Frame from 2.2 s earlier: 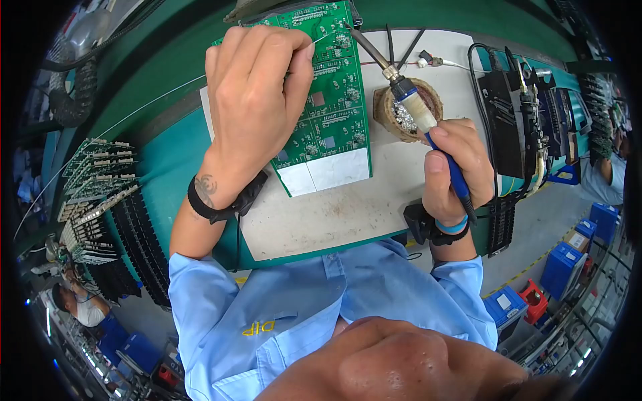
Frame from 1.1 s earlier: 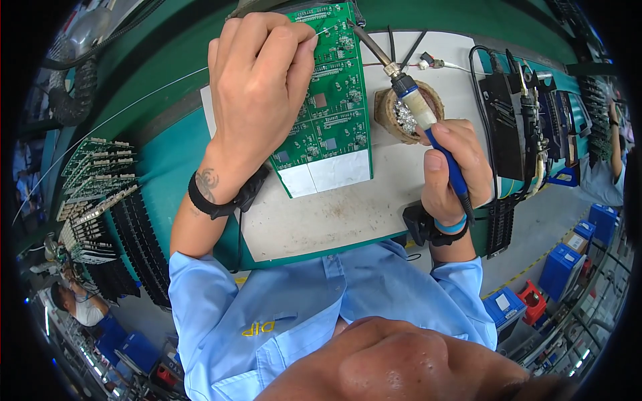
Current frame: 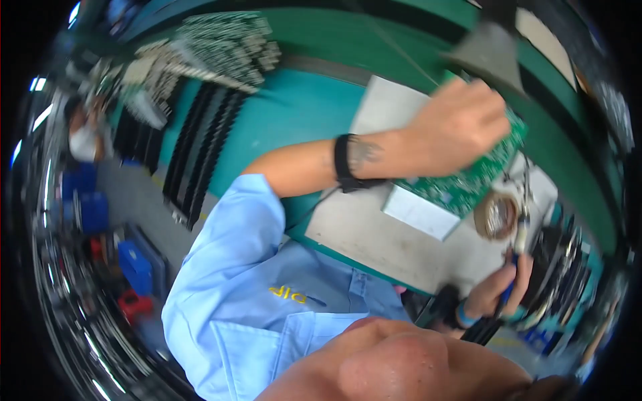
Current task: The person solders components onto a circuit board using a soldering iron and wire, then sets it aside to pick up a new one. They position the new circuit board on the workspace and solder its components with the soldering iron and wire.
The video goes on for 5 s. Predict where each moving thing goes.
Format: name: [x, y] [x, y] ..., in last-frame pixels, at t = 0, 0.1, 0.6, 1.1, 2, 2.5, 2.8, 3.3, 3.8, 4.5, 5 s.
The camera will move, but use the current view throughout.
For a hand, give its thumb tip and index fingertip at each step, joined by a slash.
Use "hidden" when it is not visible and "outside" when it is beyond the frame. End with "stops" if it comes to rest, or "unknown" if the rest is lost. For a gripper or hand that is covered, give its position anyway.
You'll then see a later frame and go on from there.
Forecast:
blue-handled soldering iron: [522, 235] [514, 254] [536, 258] [529, 226] [517, 217] stops
thin solder wire: [409, 58] [400, 51] [382, 47] [382, 60] [391, 55] [401, 57] stops
left hand: [483, 137]/[488, 131] [487, 135]/[492, 130] [487, 132]/[498, 120] [478, 119]/[482, 115] [480, 122]/[487, 123] stops
right hand: [509, 270]/[522, 254] [504, 286]/[515, 269] [526, 283]/[535, 270] [524, 254]/[532, 235] [504, 230]/[520, 229] stops

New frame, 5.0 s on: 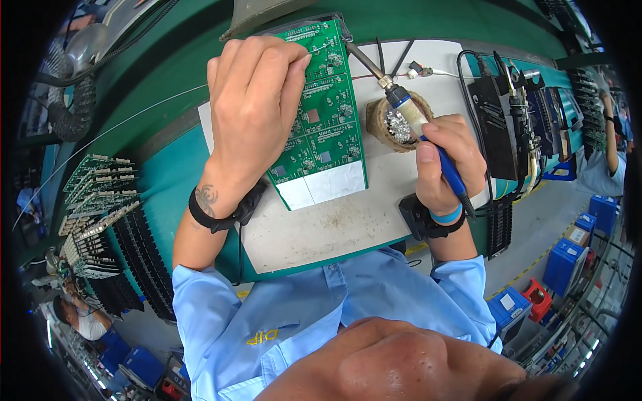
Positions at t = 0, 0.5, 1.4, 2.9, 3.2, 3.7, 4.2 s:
blue-handled soldering iron: [413, 116] [414, 116] [409, 115] [434, 109] [451, 175] [439, 149] [448, 132]
thin solder wire: [171, 97] [171, 97] [172, 95] [164, 104] [144, 146] [188, 223] [188, 223]
green circuit board with white strip: [305, 116] [305, 116] [305, 116] [305, 116] [305, 116] [297, 126] [256, 118]
right hand: [414, 142]/[425, 128] [415, 139]/[425, 128] [415, 140]/[423, 125] [442, 138]/[451, 116] [453, 193]/[464, 181] [438, 175]/[443, 161] [449, 155]/[452, 139]

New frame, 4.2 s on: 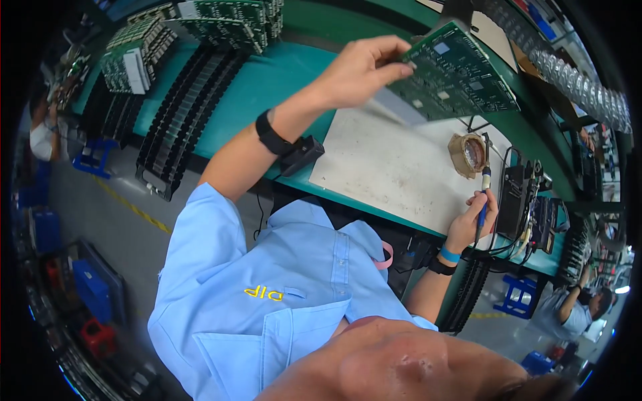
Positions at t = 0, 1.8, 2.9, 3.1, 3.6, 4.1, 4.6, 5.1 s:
blue-handled soldering iron: [487, 181] [487, 183] [487, 185] [487, 187] [488, 185] [491, 187] [491, 203] [512, 197]
green circuit board with white strip: hidden hidden [127, 74] [126, 71] [116, 85] [134, 142] [422, 165] [441, 160]
left hand: [407, 71]/[412, 60] [201, 20]/[205, 10] [118, 62]/[121, 49] [110, 67]/[117, 51] [91, 79]/[94, 70] [96, 138]/[97, 128] [367, 129]/[369, 116] [402, 178]/[402, 167]
right hand: [482, 196]/[485, 189] [483, 197]/[488, 189] [485, 200]/[490, 193] [485, 200]/[490, 194] [484, 200]/[487, 192] [485, 202]/[490, 190] [475, 227]/[478, 206] [485, 206]/[507, 209]

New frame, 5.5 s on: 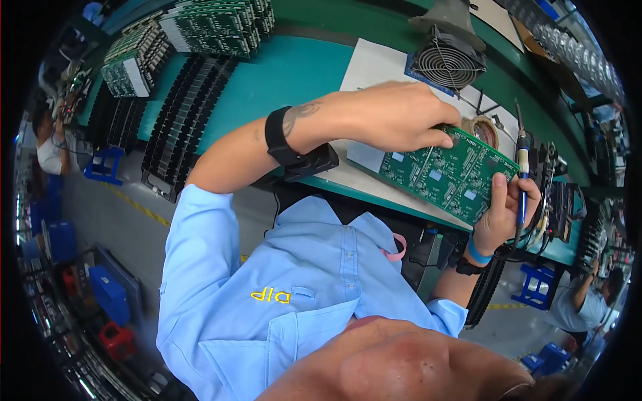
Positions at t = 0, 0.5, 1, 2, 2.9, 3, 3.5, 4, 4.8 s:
blue-handled soldering iron: [523, 160] [501, 165] [485, 163] [485, 165] [436, 170] [446, 167] [465, 169] [425, 172] [420, 175]
thin solder wire: [258, 108] [258, 108] [257, 94] [256, 77] [357, 123] [324, 98] [336, 72] [348, 64] [347, 70]
green circuit board with white strip: [436, 168] [445, 96] [440, 91] [433, 108] stops
left hand: [438, 137]/[445, 119] [419, 78]/[420, 76] [414, 74]/[413, 73] [301, 99]/[309, 94] [394, 180]/[399, 162] [393, 168]/[403, 156] [380, 115]/[375, 113] [377, 107]/[373, 104] [376, 112]/[374, 110]
right hand: [500, 178]/[520, 177] [462, 171]/[488, 171] [449, 171]/[470, 170] [450, 175]/[467, 171] [406, 186]/[422, 185] [411, 184]/[426, 182] [455, 209]/[460, 181] [421, 194]/[424, 179] [417, 192]/[421, 180]

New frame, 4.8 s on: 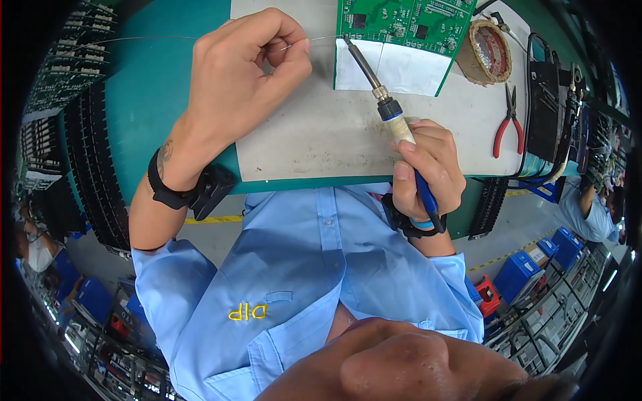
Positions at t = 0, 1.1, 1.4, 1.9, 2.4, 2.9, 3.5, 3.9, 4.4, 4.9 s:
blue-handled soldering iron: [399, 130] [399, 130] [405, 133] [403, 130] [403, 131] [404, 129] [415, 138] [508, 113] [426, 136] [411, 129]
right hand: [398, 159]/[402, 140] [396, 160]/[399, 140] [404, 163]/[407, 143] [401, 159]/[405, 140] [396, 158]/[399, 145] [402, 159]/[405, 140] [410, 164]/[413, 150] [498, 134]/[502, 117] [432, 168]/[440, 144] [414, 157]/[419, 132]

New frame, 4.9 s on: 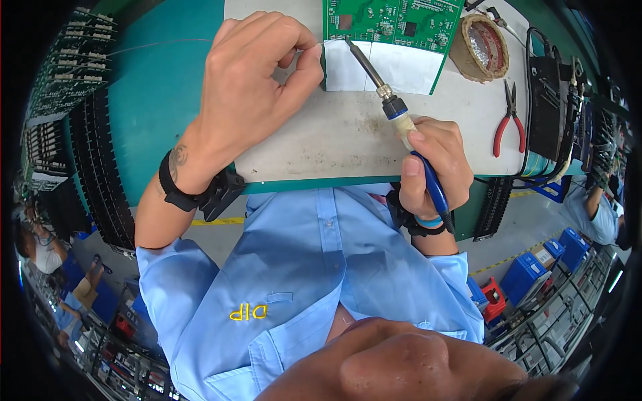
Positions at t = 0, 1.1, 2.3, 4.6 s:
blue-handled soldering iron: [404, 127] [424, 137] [413, 132] [411, 132]
right hand: [409, 155]/[412, 130] [428, 164]/[437, 142] [400, 146]/[418, 132] [408, 149]/[422, 132]

